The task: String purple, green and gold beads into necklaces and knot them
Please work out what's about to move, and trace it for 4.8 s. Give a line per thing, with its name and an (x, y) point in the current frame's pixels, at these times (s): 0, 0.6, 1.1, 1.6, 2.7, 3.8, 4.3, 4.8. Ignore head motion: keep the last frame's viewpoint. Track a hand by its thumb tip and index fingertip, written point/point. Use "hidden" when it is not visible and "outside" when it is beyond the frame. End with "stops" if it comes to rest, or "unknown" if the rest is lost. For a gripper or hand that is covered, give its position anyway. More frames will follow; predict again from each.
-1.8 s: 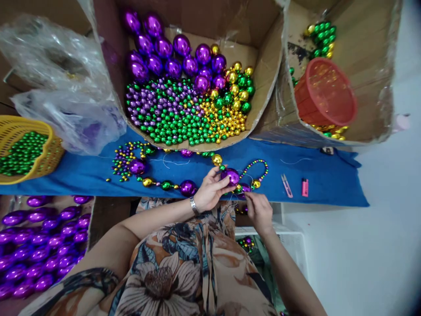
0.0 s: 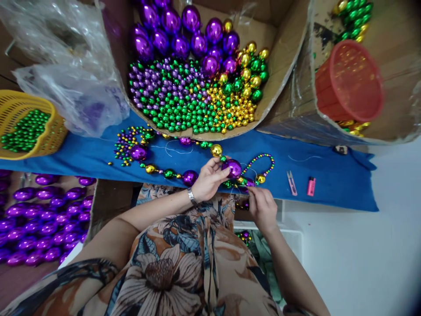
purple, green and gold bead necklace: (216, 151) (215, 151) (209, 160) (208, 160) (208, 166) (206, 162) stops

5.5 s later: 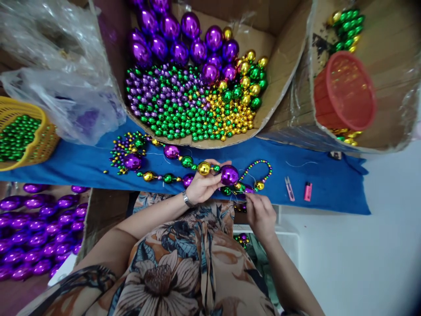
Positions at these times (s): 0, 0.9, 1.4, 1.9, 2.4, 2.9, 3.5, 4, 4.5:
purple, green and gold bead necklace: (205, 169) (208, 162) (210, 162) (211, 161) (212, 160) stops
long needle with white thread: (242, 193) (221, 160) (224, 160) (227, 160) (232, 172) stops
left hand: (224, 177)/(219, 163) (226, 174)/(221, 155) (228, 176)/(221, 163) (228, 177)/(222, 161) (220, 164)/(219, 158) (217, 161)/(219, 160) (220, 164)/(218, 159) stops
right hand: (248, 201)/(244, 194) (233, 167)/(228, 163) (217, 145)/(215, 149) (233, 158)/(229, 155) (243, 181)/(241, 175) (245, 184)/(246, 183) (249, 183)/(248, 185) stops

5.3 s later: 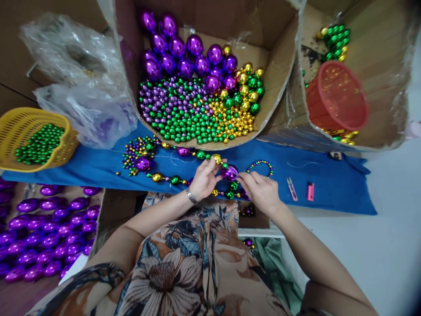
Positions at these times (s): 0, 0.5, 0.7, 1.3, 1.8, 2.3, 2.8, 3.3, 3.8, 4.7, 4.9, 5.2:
purple, green and gold bead necklace: (216, 160) (219, 161) (219, 161) (217, 161) (217, 163) (219, 162) (218, 161) (209, 162) (214, 161) (217, 162) (216, 161) (208, 162)
long needle with white thread: (232, 173) (229, 173) (235, 174) (237, 172) (235, 174) (233, 174) (223, 160) hidden hidden (225, 150) (224, 150) (222, 154)
left hand: (215, 157)/(219, 160) (217, 161)/(220, 162) (217, 161)/(219, 161) (218, 163)/(217, 160) (204, 155)/(216, 157) (211, 159)/(216, 157) (219, 165)/(218, 157) (222, 168)/(220, 162) (221, 166)/(219, 160) (221, 161)/(217, 160) (221, 162)/(216, 162) (208, 158)/(211, 158)
right hand: (239, 179)/(240, 176) (233, 179)/(234, 172) (243, 183)/(241, 178) (250, 180)/(243, 175) (244, 178)/(241, 177) (239, 177)/(237, 175) (225, 163)/(224, 156) (200, 143)/(200, 141) (211, 151)/(210, 150) (232, 147)/(228, 144) (233, 147)/(228, 143) (231, 152)/(223, 149)

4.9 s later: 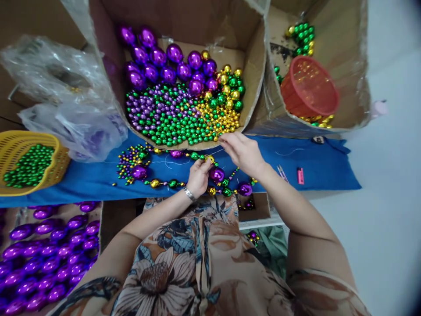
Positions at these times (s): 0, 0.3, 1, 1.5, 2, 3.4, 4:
long needle with white thread: (214, 147) (213, 152) (217, 154) (201, 156) (204, 154) (209, 153) (231, 146)
left hand: (213, 159)/(209, 160) (201, 157)/(204, 158) (210, 157)/(209, 157) (208, 159)/(206, 152) (203, 151)/(204, 150) (202, 158)/(210, 156) (207, 139)/(211, 138)
right hand: (222, 144)/(217, 140) (221, 149)/(213, 147) (224, 151)/(220, 151) (213, 160)/(209, 159) (222, 173)/(221, 171) (218, 166)/(212, 156) (237, 166)/(234, 167)

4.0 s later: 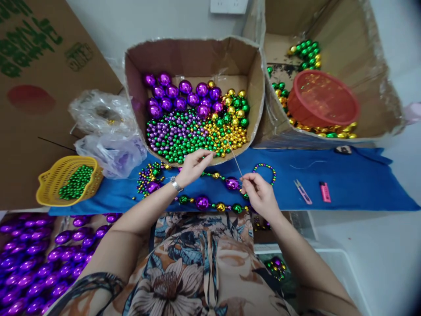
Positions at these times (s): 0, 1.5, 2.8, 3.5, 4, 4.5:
long needle with white thread: (236, 162) (215, 176) (222, 173) (221, 178) (224, 184) (227, 187)
left hand: (213, 157)/(218, 156) (195, 163)/(199, 160) (206, 169)/(199, 173) (209, 169)/(201, 170) (202, 172)/(198, 177) (202, 175)/(196, 180)
right hand: (244, 183)/(241, 183) (234, 191)/(227, 185) (234, 183)/(231, 182) (230, 185)/(227, 185) (236, 192)/(235, 190) (242, 192)/(240, 190)

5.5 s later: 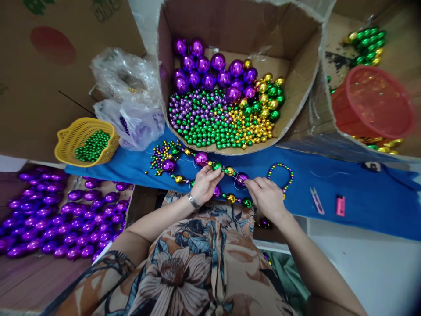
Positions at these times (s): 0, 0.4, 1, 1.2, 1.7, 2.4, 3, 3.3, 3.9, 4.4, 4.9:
purple, green and gold bead necklace: (230, 171) (230, 171) (229, 172) (230, 171) (228, 172) (228, 173) (214, 165) stops
left hand: (220, 168)/(213, 168) (221, 169)/(215, 167) (221, 169)/(212, 168) (221, 170)/(212, 168) (221, 169)/(214, 166) (222, 169)/(216, 163) (201, 157)/(206, 161) stops
right hand: (249, 185)/(246, 183) (249, 183)/(244, 182) (247, 185)/(244, 182) (247, 185)/(244, 182) (245, 184)/(242, 181) (246, 184)/(243, 180) (240, 179)/(238, 177) (239, 178)/(236, 177) (240, 176)/(236, 174) stops

